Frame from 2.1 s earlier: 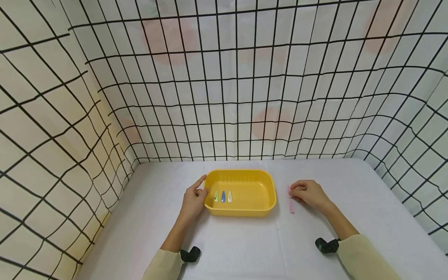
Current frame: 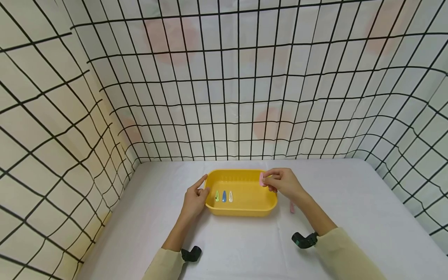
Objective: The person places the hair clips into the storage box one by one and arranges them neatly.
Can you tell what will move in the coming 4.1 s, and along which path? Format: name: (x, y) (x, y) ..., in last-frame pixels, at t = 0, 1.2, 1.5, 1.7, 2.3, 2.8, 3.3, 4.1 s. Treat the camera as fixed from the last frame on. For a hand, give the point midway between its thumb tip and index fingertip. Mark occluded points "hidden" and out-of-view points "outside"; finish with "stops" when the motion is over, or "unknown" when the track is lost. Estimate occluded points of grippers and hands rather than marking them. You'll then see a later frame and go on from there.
pink hair clip: (262, 180) (242, 185) (241, 186) (241, 188) (238, 195) stops
right hand: (265, 179) (245, 183) (245, 186) (244, 188) (241, 194) (241, 195) (241, 191) (251, 183)

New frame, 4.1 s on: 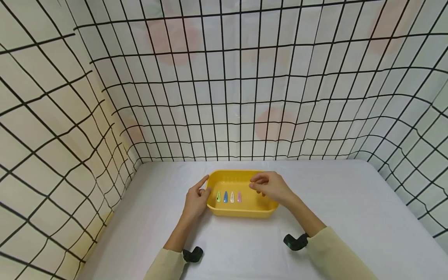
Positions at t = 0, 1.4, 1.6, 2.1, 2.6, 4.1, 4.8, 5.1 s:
pink hair clip: (294, 207) (294, 207) (294, 207) (294, 208) (295, 207) (294, 200) (285, 185) (277, 185)
right hand: (253, 184) (292, 195) (294, 198) (295, 207) (296, 207) (297, 200) (287, 184) (280, 182)

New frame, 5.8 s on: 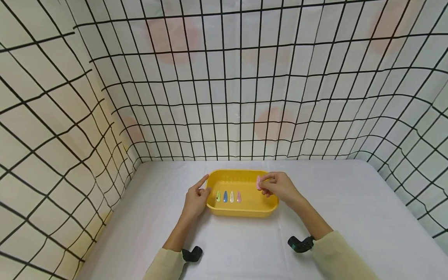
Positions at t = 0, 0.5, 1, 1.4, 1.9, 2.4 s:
pink hair clip: (258, 183) (248, 186) (245, 192) (246, 196) stops
right hand: (262, 183) (251, 185) (248, 192) (249, 195) stops

